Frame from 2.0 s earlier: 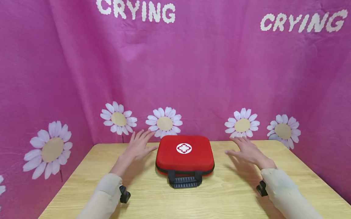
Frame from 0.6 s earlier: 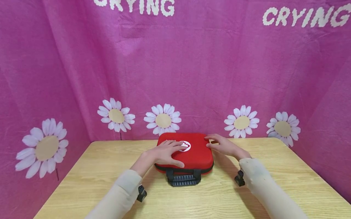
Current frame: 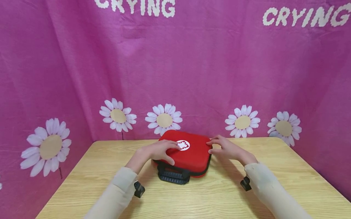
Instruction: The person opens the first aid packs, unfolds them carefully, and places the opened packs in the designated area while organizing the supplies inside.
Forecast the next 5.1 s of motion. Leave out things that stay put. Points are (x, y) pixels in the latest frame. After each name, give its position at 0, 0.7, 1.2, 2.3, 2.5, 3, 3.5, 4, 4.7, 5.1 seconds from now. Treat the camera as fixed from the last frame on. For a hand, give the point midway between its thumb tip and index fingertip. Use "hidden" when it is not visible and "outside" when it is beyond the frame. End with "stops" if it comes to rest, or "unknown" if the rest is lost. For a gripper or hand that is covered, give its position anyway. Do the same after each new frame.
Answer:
left hand: (180, 155) (193, 156) (191, 159) (191, 159) (191, 159) (191, 159) (195, 158) (192, 159) stops
right hand: (209, 146) (207, 146) (214, 144) (215, 150) (215, 150) (217, 151) (218, 159) (218, 153) (217, 157) (218, 156)

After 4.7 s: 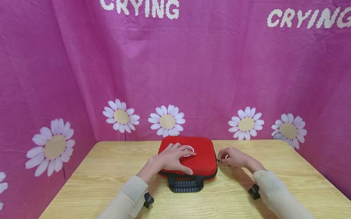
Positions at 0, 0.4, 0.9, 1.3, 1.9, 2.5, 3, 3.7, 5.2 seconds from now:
left hand: (196, 162) (194, 162) (194, 165) (194, 162) (194, 162) (190, 169) (190, 168) (192, 164) (198, 165)
right hand: (221, 160) (222, 158) (220, 154) (223, 158) (223, 165) (224, 158) (225, 162) (221, 162) (218, 167)

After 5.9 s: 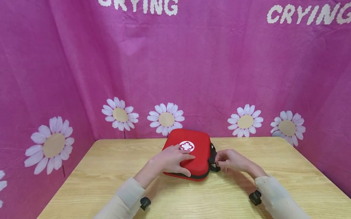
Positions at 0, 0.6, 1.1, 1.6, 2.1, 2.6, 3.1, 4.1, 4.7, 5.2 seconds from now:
left hand: (194, 165) (197, 163) (193, 164) (188, 162) (191, 160) (192, 160) (188, 166) (197, 164) (184, 158) (188, 159)
right hand: (218, 163) (218, 165) (220, 163) (220, 163) (220, 167) (215, 170) (219, 165) (213, 172) (218, 166) (220, 170)

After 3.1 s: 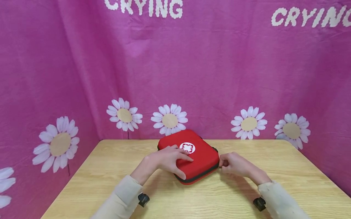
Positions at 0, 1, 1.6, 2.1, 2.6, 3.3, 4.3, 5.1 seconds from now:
left hand: (191, 167) (200, 165) (187, 159) (191, 160) (194, 159) (194, 158) (180, 155) (175, 146)
right hand: (222, 166) (216, 174) (221, 168) (223, 172) (219, 176) (215, 172) (214, 156) (210, 156)

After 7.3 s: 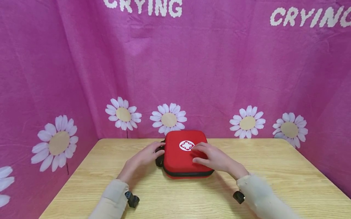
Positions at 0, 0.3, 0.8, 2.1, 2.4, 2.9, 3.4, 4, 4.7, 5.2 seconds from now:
red first aid case: (188, 153) (188, 153) (188, 154) (189, 152) (190, 151) (190, 152) (190, 150) (193, 148) (197, 148) (201, 148)
left hand: (168, 146) (166, 149) (165, 151) (166, 157) (169, 156) stops
right hand: (193, 154) (183, 161) (181, 163) (184, 160) (185, 159) (185, 158) (190, 151) (203, 142) (220, 133) (233, 134)

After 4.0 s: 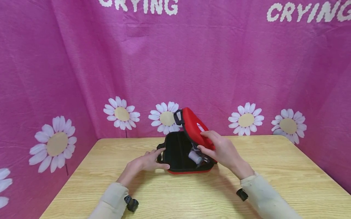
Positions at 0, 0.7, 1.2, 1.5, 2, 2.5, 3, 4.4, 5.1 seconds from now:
red first aid case: (191, 147) (196, 147) (200, 146) (204, 147) (208, 148) (208, 149) (201, 151) (197, 151) (196, 151)
left hand: (170, 155) (170, 155) (170, 155) (170, 155) (170, 155) (168, 156) (161, 156) (154, 156) (167, 160)
right hand: (201, 140) (218, 131) (232, 131) (240, 133) (247, 139) (251, 154) (248, 166) (244, 166) (224, 152)

